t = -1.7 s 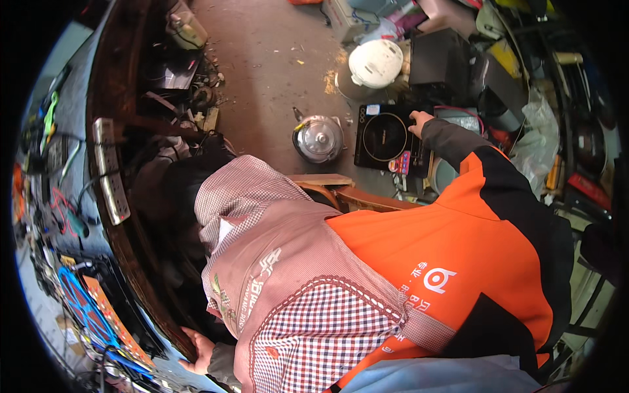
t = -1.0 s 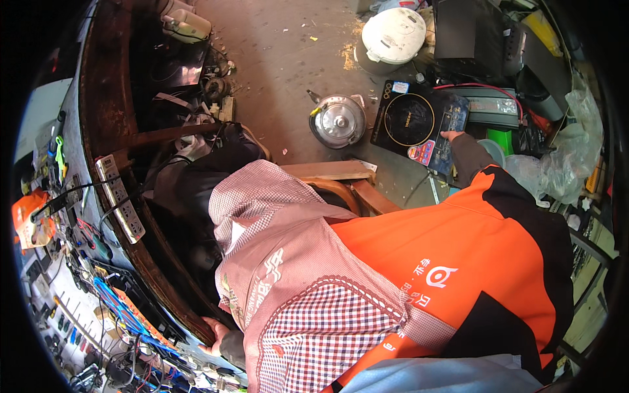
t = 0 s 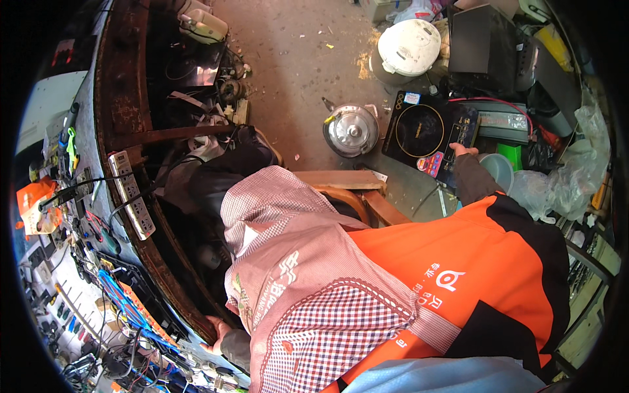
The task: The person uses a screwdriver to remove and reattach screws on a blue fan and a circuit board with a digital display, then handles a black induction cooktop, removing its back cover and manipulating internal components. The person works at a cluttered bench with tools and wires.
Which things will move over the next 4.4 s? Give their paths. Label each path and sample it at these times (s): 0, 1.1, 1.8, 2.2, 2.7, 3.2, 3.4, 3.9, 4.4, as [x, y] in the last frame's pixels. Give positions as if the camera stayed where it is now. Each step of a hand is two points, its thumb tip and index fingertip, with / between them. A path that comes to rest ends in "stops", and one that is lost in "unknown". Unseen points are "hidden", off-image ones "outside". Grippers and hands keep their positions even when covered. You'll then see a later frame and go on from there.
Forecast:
black induction cooktop with glass top and gold rim: [429, 137] [330, 111] [55, 291] [119, 375] [126, 320] [126, 313] [125, 302] [135, 292] [132, 278]
left hand: [199, 343]/[196, 331] [201, 334]/[199, 318] [125, 317]/[119, 232] [135, 371]/[120, 355] [125, 357]/[122, 337] [137, 341]/[130, 320] [139, 331]/[135, 309] [140, 323]/[140, 311] [140, 313]/[140, 307]
right hand: [452, 145]/[471, 149] [379, 129]/[349, 81] unknown

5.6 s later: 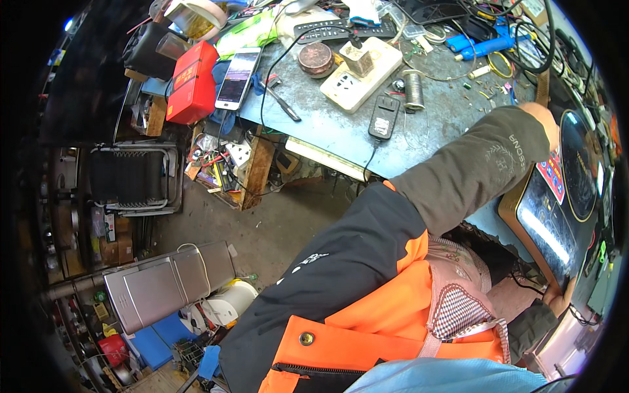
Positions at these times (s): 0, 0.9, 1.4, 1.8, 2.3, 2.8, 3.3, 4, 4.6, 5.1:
black induction cooktop with glass top and gold rim: [560, 196] [543, 189] [545, 199] [566, 232] [572, 314] [562, 333] [537, 261] [551, 255] [557, 212] [554, 198]
cooktop base with blue coil and circuit board: hidden hidden hidden hidden hidden hidden [538, 263] [551, 255] [557, 212] [554, 198]
left hand: [557, 136]/[541, 131] [551, 116]/[547, 131] [545, 129]/[535, 145] [569, 163]/[562, 179] [576, 233]/[572, 252] [560, 250]/[560, 265] [478, 279]/[496, 259] [475, 217]/[483, 193] [514, 180]/[522, 145] [509, 172]/[520, 159]
right hand: [574, 281]/[573, 267] [564, 276]/[570, 261] [547, 292]/[547, 273] [561, 334]/[570, 318] unknown

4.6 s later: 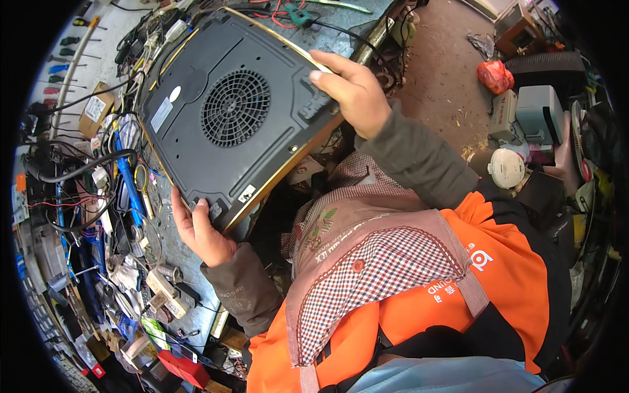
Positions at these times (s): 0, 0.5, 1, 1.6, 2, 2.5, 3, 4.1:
black induction cooktop with glass top and gold rim: [231, 113] [225, 111] [226, 113] [234, 118] [239, 115] [236, 107] [246, 94] [246, 94]
cooktop base with blue coil and circuit board: [231, 113] [225, 107] [225, 105] [229, 115] [208, 131] [193, 137] [146, 118] [146, 118]
green-handled screwdriver: [298, 15] [298, 15] [298, 15] [298, 15] [298, 15] [298, 15] [301, 12] [128, 156]
left hand: [200, 204]/[179, 185] [196, 208]/[188, 187] [195, 212]/[186, 195] [195, 206]/[188, 191] [207, 192]/[199, 184] [171, 193]/[170, 184] [172, 224]/[169, 226] [190, 216]/[173, 205]
right hand: [314, 76]/[311, 59] [299, 86]/[283, 53] [310, 121]/[288, 53] [312, 111]/[288, 50] [326, 90]/[300, 44] [324, 72]/[309, 35] [325, 10]/[289, 12] [116, 161]/[72, 117]

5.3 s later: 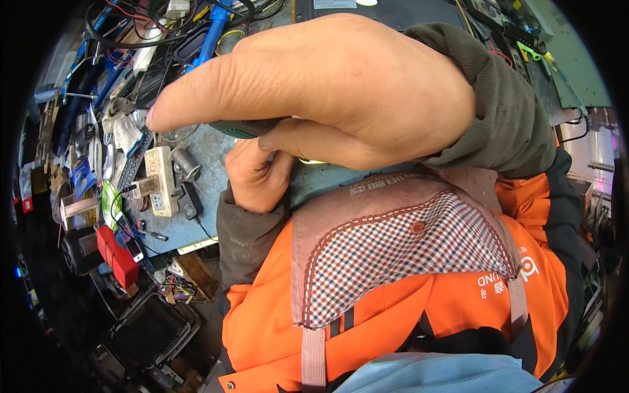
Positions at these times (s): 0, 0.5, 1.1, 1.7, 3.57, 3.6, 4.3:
green-handled screwdriver: [244, 126] [282, 118] [284, 104] [267, 90] [316, 63] [317, 64] [292, 115]
left hand: [292, 144]/[296, 134] [194, 114]/[189, 101] [214, 109]/[213, 105] [225, 86]/[223, 84] [303, 157]/[299, 139] [304, 158]/[301, 140] [315, 145]/[312, 135]
right hand: [281, 152]/[197, 121] [286, 125]/[209, 115] [296, 124]/[192, 82] [249, 126]/[152, 72] [321, 110]/outside [324, 110]/outside [311, 139]/[230, 125]

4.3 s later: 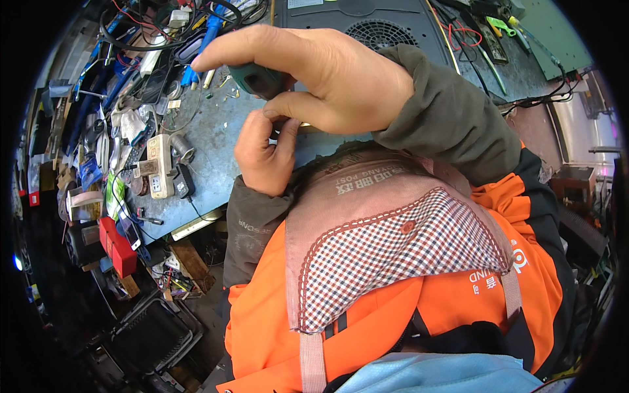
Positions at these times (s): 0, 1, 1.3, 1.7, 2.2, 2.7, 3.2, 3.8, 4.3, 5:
green-handled screwdriver: [261, 81] [266, 77] [276, 66] [273, 52] [286, 49] [288, 59] [359, 43] [385, 54] [369, 49] [362, 56]
left hand: [293, 121]/[289, 109] [182, 113]/[181, 105] [205, 107]/[197, 104] [203, 106]/[200, 108] [196, 93]/[196, 94] [209, 87]/[204, 83] [315, 109]/[314, 91] [328, 114]/[328, 100] [340, 113]/[338, 100] [197, 95]/[187, 89]
right hand: [273, 93]/[202, 64] [275, 106]/[199, 64] [278, 92]/[229, 29] [265, 77]/[218, 4] [285, 71]/outside [306, 72]/outside [350, 48]/outside [372, 69]/outside [360, 68]/outside [334, 67]/outside

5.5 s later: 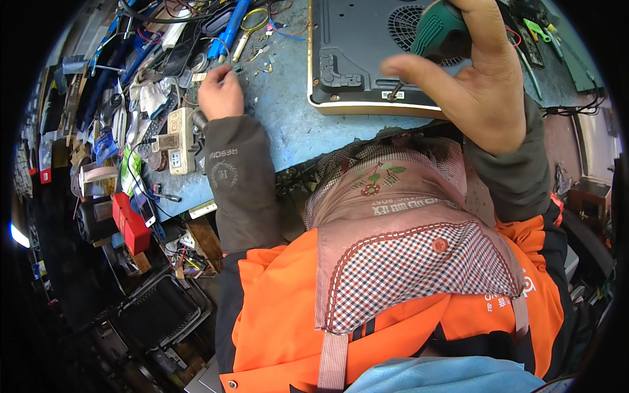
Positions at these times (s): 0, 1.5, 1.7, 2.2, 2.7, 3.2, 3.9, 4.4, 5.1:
green-handled screwdriver: [435, 39] [427, 39] [414, 53] [433, 54] [533, 82] [548, 91] [534, 91] [534, 85] [527, 77]
left hand: [230, 73]/[230, 68] [221, 57]/[214, 57] [218, 56]/[211, 53] [351, 84]/[351, 66] [430, 99]/[440, 81] [453, 108]/[458, 97] [196, 46]/[193, 43] [249, 55]/[244, 53] [211, 52]/[208, 62]
right hand: [408, 49]/outside [428, 77]/outside [393, 95]/[374, 3] [420, 73]/outside unknown

